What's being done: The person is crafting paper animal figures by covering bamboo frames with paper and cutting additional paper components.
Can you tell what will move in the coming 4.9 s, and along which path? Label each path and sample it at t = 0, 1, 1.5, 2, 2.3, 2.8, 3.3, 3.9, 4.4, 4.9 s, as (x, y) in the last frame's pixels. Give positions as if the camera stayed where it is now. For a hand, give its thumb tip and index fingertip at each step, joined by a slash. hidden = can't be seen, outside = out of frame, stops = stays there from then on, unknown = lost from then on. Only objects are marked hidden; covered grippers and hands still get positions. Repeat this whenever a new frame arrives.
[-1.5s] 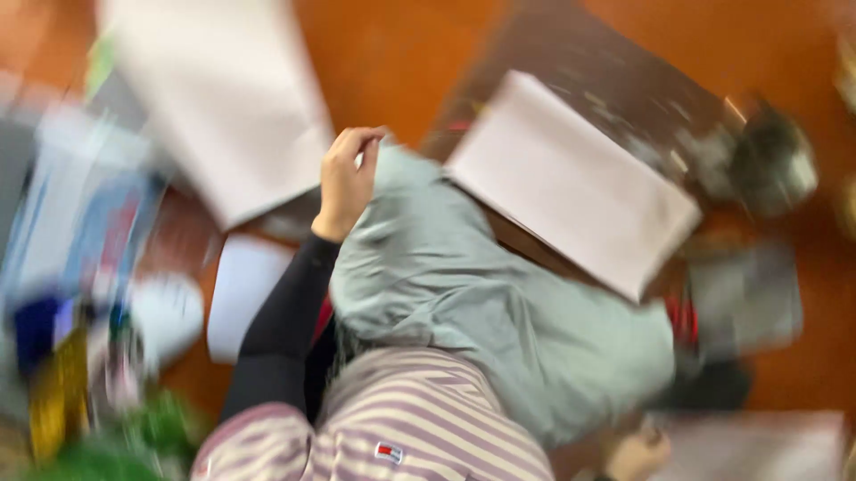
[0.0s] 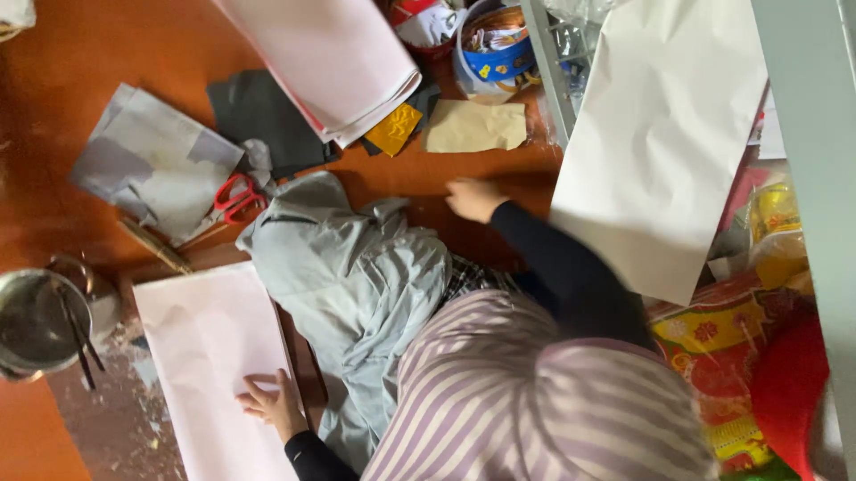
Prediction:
thick stack of folded pink paper: (321, 53) (321, 53) (321, 53) (298, 24) (294, 15) (263, 2) outside (215, 91) stops
left hand: (285, 365)/(238, 382) (233, 397)/(226, 396) (358, 218)/(354, 207) (360, 217)/(358, 212) (360, 214)/(359, 208) (358, 216)/(357, 209) (354, 213)/(353, 205) (432, 208)/(414, 159) (440, 207)/(422, 161) (441, 201)/(426, 157)
right hand: (452, 201)/(453, 191) (458, 164)/(462, 153) (431, 148)/(432, 132) (392, 79)/(402, 77) (386, 73)/(404, 61) (354, 80)/(359, 80) (353, 73)/(367, 58) outside outside outside

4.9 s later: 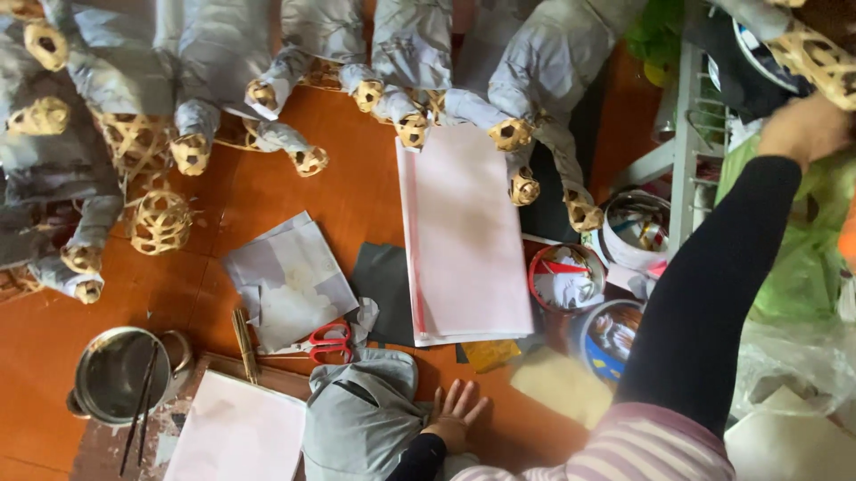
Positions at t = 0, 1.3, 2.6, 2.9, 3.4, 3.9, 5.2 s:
folded pale pink paper sheet: (241, 434) (241, 434) (241, 434) (241, 434) (259, 438) (258, 458) (213, 459)
black-handled pinking shears: hidden hidden outside (224, 460) (263, 419) (263, 419) outside
red-handled scissors: (317, 345) (317, 345) (317, 345) (317, 345) (288, 332) (289, 337) outside
left hand: (479, 450)/(488, 395) outside outside outside outside outside outside
right hand: (794, 103)/(825, 85) (346, 306)/(349, 305) outside outside (299, 327)/(303, 316) (313, 313)/(309, 302) outside

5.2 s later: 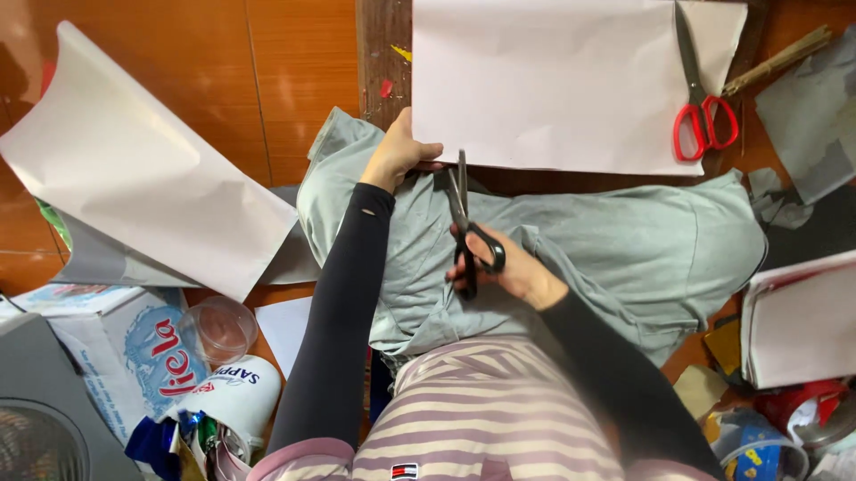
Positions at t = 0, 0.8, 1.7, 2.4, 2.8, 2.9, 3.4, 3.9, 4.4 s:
folded pale pink paper sheet: (568, 83) (554, 75) (547, 93) (535, 105) (539, 109) (541, 109) (560, 118) (560, 118) (581, 91)
black-handled pinking shears: (464, 224) (453, 201) (449, 152) (448, 124) (450, 90) (450, 90) (447, 85) (506, 187) (510, 226)
pink zigzag-edged paper strip: hidden hidden hidden hidden (406, 76) (407, 76) (405, 84) (326, 93) (316, 96)
left hand: (441, 148)/(431, 116) (435, 149)/(422, 104) (428, 128)/(408, 78) (429, 126)/(408, 76) (426, 130)/(412, 78) (426, 130)/(412, 79) (429, 133)/(413, 86) (351, 124)/(314, 102) (455, 132)/(433, 125)
right hand: (472, 236)/(453, 231) (444, 202)/(440, 205) (435, 152)/(434, 170) (424, 123)/(427, 140) (427, 92)/(431, 108) (425, 91)/(428, 106) (422, 82)/(440, 63) (499, 195)/(505, 165) (533, 226)/(511, 205)

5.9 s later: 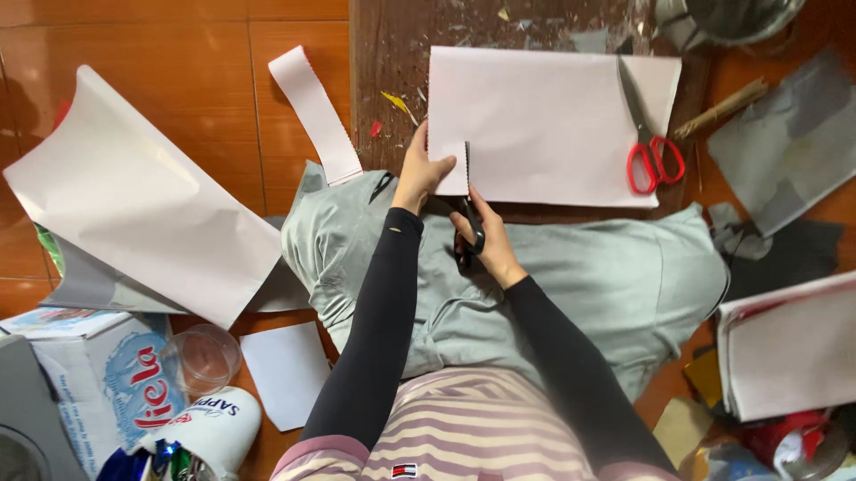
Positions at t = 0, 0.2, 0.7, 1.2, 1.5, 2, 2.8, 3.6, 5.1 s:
folded pale pink paper sheet: (550, 127) (542, 135) (538, 123) (527, 126) (545, 129) (545, 129) (545, 129) (590, 103) (563, 112)
black-handled pinking shears: (468, 207) (467, 181) (475, 137) (477, 114) (467, 116) (522, 198) (513, 232) (509, 236) (495, 177)
pink zigzag-edged paper strip: hidden hidden hidden (434, 109) (432, 108) (314, 92) (323, 95) stops
left hand: (456, 158)/(434, 119) (451, 168)/(435, 124) (453, 164)/(440, 118) (450, 168)/(435, 122) (448, 165)/(433, 121) (361, 115)/(319, 84) (479, 149)/(470, 146) (492, 160)/(480, 132) (480, 158)/(464, 112)
right hand: (452, 215)/(467, 181) (456, 193)/(464, 169) (459, 156)/(464, 133) (458, 130)/(473, 105) (445, 121)/(465, 94) (508, 208)/(524, 175) (514, 250)/(521, 214) (519, 236)/(511, 212) (489, 180)/(498, 156)

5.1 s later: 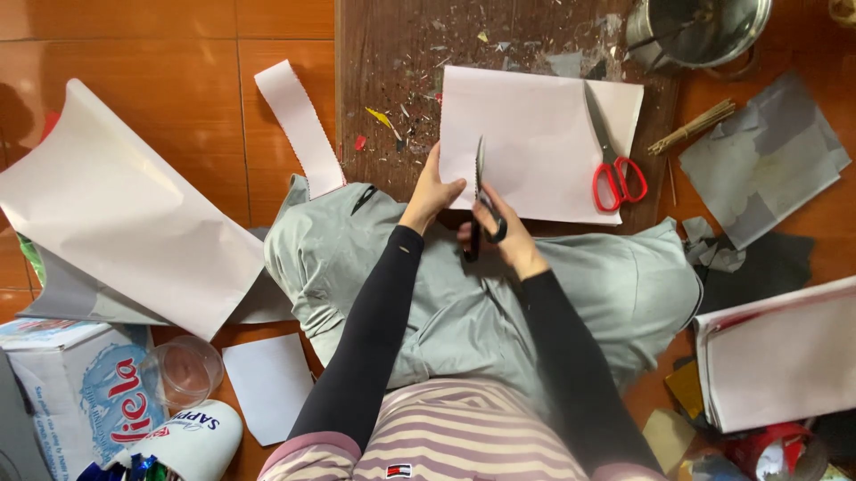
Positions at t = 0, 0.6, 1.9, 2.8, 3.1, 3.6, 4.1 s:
folded pale pink paper sheet: (538, 146) (536, 133) (551, 147) (551, 147) (552, 143) (528, 105) (521, 102)
black-handled pinking shears: (479, 200) (483, 159) (490, 159) (535, 187) (527, 193) (487, 238) (478, 205)
pink zigzag-edged paper strip: hidden hidden (368, 102) (283, 111) stops
left hand: (465, 181)/(448, 138) (464, 186)/(453, 144) (388, 153)/(358, 114) (482, 171)/(470, 171) (490, 178)/(476, 162) (471, 158)/(458, 130) (471, 160)/(457, 131)
right hand: (473, 204)/(482, 180) (471, 172)/(480, 151) (478, 173)/(492, 136) (514, 196)/(543, 168) (504, 201)/(532, 171) (495, 233)/(489, 212) (459, 215)/(472, 182)

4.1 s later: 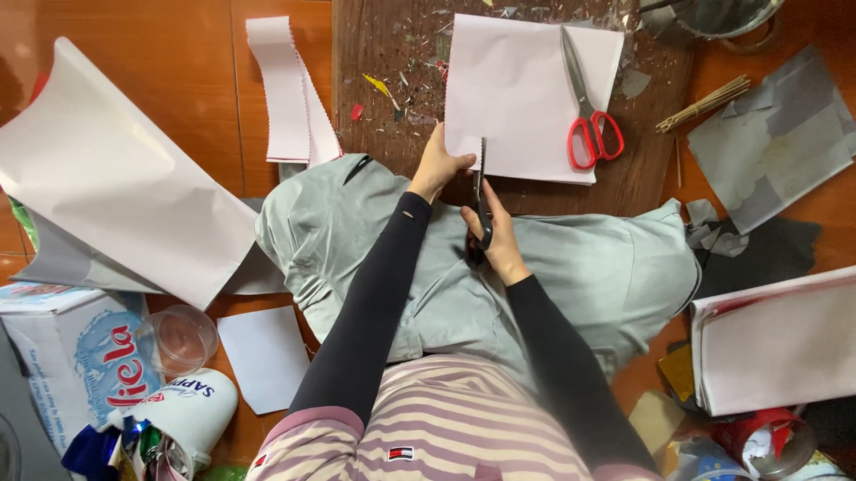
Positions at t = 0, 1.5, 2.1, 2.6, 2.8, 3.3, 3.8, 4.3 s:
folded pale pink paper sheet: (530, 98) (494, 139) (496, 135) (518, 141) (518, 141) (518, 141) (525, 131) (532, 135)
black-handled pinking shears: (481, 200) (470, 156) (470, 130) (465, 138) (480, 154) (525, 194) (512, 192) (560, 170)
pink zigzag-edged paper strip: hidden (432, 137) (435, 127) (435, 137) (379, 92) (293, 111) stops
left hand: (475, 155)/(462, 126) (449, 166)/(427, 115) (447, 164)/(425, 116) (445, 164)/(425, 118) (397, 128)/(363, 77) (435, 123)/(430, 118) (486, 182)/(473, 170) (477, 195)/(467, 163)
right hand: (462, 209)/(476, 177) (464, 167)/(467, 144) (454, 143)/(467, 117) (448, 147)/(466, 113) (466, 170)/(482, 134) (504, 201)/(531, 172) (497, 201)/(521, 169) (544, 171)/(560, 151)

